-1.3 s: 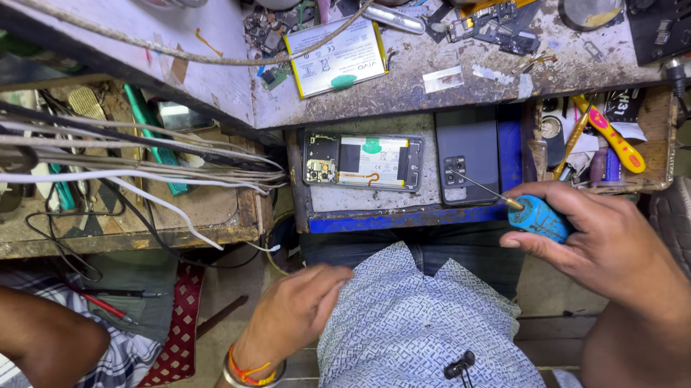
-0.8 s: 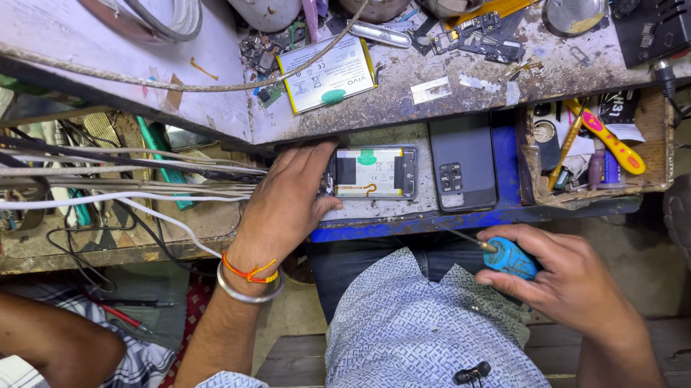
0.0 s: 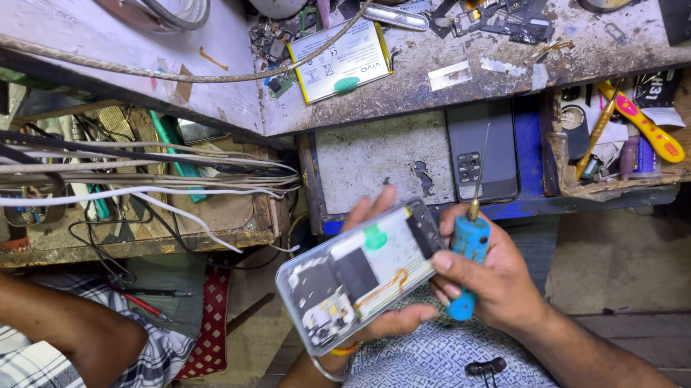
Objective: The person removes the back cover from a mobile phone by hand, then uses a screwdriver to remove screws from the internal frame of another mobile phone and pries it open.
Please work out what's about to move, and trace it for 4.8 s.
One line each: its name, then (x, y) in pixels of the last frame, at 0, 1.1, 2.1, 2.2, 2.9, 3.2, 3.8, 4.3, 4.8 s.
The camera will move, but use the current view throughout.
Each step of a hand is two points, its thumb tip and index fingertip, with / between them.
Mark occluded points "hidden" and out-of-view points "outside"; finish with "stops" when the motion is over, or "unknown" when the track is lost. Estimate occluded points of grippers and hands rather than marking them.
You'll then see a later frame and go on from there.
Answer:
opened phone with exposed battery: (362, 275) (371, 279) (384, 285) (385, 287) (391, 267) stops
blue-handled screwdriver: (471, 239) (503, 244) (492, 251) (492, 251) (498, 251) (478, 261) (476, 256) (482, 257) (490, 259)
left hand: (431, 309)/(366, 199) (436, 283)/(416, 228) (444, 296)/(430, 243) (444, 296)/(429, 243) (400, 266)/(405, 216) (398, 260)/(401, 225) (399, 259)/(407, 231) (394, 257)/(402, 227) (395, 258)/(402, 225)
right hand: (441, 260)/(444, 235) (507, 258)/(502, 214) (494, 267)/(491, 222) (494, 266)/(490, 222) (489, 278)/(500, 219) (469, 281)/(482, 231) (469, 277)/(476, 229) (477, 278)/(485, 230) (486, 282)/(490, 233)

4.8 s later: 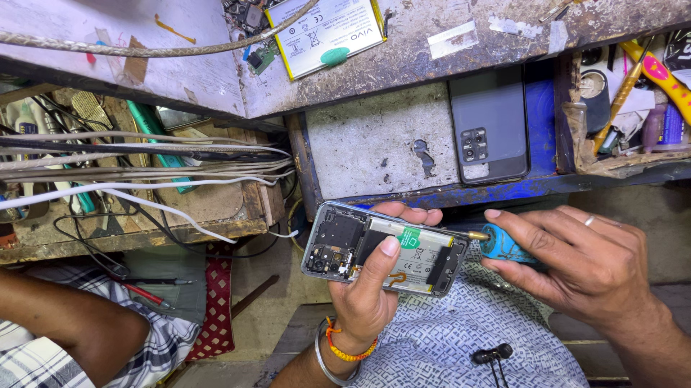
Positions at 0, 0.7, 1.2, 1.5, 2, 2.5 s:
blue-handled screwdriver: (493, 239) (487, 241) (478, 241) (475, 241) (482, 242) (508, 247)
right hand: (489, 264)/(494, 212) (483, 266)/(489, 213) (474, 267)/(480, 213) (471, 266)/(478, 214) (477, 269)/(483, 217) (506, 277)/(498, 224)

